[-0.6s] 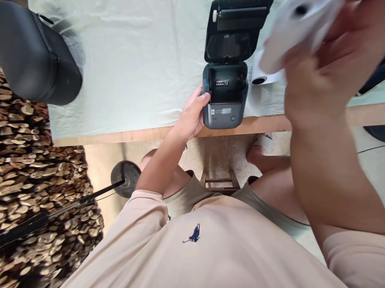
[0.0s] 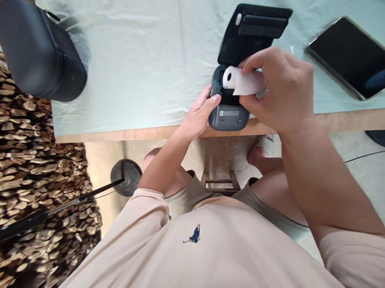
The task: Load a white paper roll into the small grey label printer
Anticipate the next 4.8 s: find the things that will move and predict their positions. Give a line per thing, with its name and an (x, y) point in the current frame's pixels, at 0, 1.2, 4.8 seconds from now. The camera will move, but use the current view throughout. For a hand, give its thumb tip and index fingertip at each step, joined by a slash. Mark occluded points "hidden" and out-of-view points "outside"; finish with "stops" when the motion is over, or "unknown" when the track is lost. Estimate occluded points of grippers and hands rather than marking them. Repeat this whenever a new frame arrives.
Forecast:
white paper roll with narrow core: (244, 81) (232, 99) (227, 116)
left hand: (218, 94)/(228, 85) (228, 111)/(225, 89) (179, 62)/(180, 63)
right hand: (252, 95)/(242, 75) (265, 63)/(298, 0) (241, 102)/(249, 64)

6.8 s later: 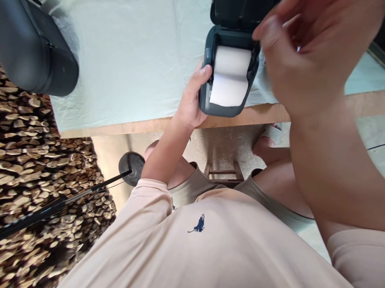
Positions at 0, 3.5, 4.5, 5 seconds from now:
small grey label printer: (229, 72) (223, 73) (228, 79) (222, 69)
white paper roll with wide core: hidden (274, 27) (247, 57) (223, 69)
white paper roll with narrow core: (232, 66) hidden (350, 25) (350, 25)
left hand: (209, 64)/(229, 60) (203, 63)/(222, 64) (216, 65)/(232, 60) (213, 70)/(222, 65)
right hand: (274, 24)/(261, 12) (278, 48)/outside (258, 62)/(250, 45) (226, 103)/(222, 86)

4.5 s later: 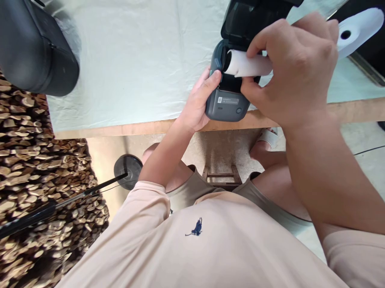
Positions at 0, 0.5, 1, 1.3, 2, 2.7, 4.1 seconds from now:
small grey label printer: (230, 84) (225, 74) (231, 77) (230, 77) (228, 78) (232, 80) (232, 80)
white paper roll with wide core: (248, 64) (225, 74) (232, 84) (227, 101) (224, 103) (226, 104) (309, 57)
left hand: (219, 71)/(234, 66) (216, 75)/(224, 71) (225, 91)/(229, 65) (217, 84)/(224, 64) (196, 72)/(212, 70) (207, 76)/(212, 84) (210, 65)/(232, 70)
right hand: (258, 69)/(251, 53) (228, 106)/(225, 90) (288, 33)/outside (261, 56)/(254, 35) (242, 74)/(251, 26) (242, 91)/(258, 20) (313, 61)/(295, 42)

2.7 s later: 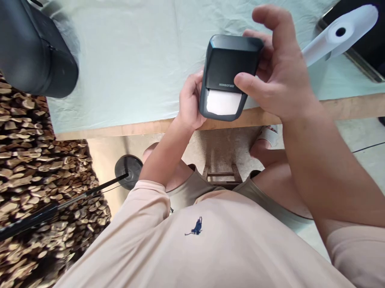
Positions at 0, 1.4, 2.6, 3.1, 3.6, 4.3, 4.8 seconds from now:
white paper roll with wide core: (223, 102) (303, 54) (276, 65) stops
white paper roll with narrow core: (332, 40) (332, 40) (332, 40) (342, 28) (323, 8) (240, 62) (243, 52)
left hand: (204, 75)/(210, 83) (206, 64)/(228, 68) (206, 64)/(232, 65) (206, 64)/(229, 68) (207, 65)/(229, 68) (213, 69)/(227, 62) (211, 69)/(223, 63)
right hand: (239, 90)/(253, 18) (307, 58)/(290, 40) (315, 62)/(332, 18) (315, 50)/outside (309, 23)/outside (238, 78)/(243, 58) (259, 65)/(252, 47)

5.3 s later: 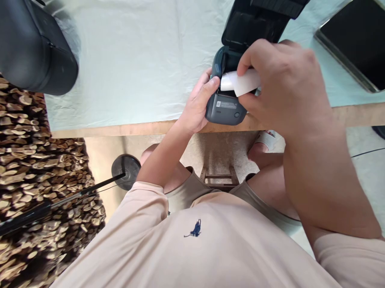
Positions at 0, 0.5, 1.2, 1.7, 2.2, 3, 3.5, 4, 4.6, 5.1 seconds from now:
small grey label printer: (229, 90) (228, 86) (228, 87) (231, 86) (224, 98) stops
white paper roll with narrow core: (239, 82) (257, 54) (245, 60) (259, 46) (219, 82) (194, 66) (199, 65) (225, 95) (221, 79) (216, 80)
left hand: (217, 76)/(228, 71) (216, 77)/(229, 71) (215, 76)/(226, 71) (218, 81)/(225, 62) (192, 56)/(217, 58) (167, 35)/(205, 44) (165, 21)/(208, 28) (218, 57)/(240, 78) (230, 79)/(226, 61) (223, 72)/(225, 69)
right hand: (251, 89)/(245, 71) (256, 78)/(252, 23) (248, 83)/(244, 33) (252, 79)/(273, 31) (228, 99)/(236, 70) (235, 96)/(240, 91) (212, 122)/(217, 109) (224, 104)/(233, 73) (243, 78)/(243, 62) (240, 79)/(243, 63)

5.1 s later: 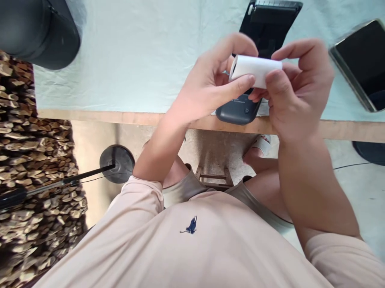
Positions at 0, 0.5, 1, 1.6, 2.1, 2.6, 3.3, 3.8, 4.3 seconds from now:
small grey label printer: (242, 96) (242, 96) (242, 96) (242, 90) (246, 78) (244, 86) (239, 81) (247, 81) (247, 79)
white paper roll with narrow core: (256, 72) (249, 81) (269, 58) (253, 70) (258, 60) (245, 78) (237, 79) (245, 85) (241, 104)
left hand: (259, 67)/(260, 64) (264, 54)/(235, 97) unknown
right hand: (270, 77)/(272, 62) (243, 103)/(256, 74) (263, 79)/(277, 55) (255, 86)/(261, 66) (252, 82)/(272, 62) (256, 81)/(254, 70) (256, 92)/(244, 83) unknown

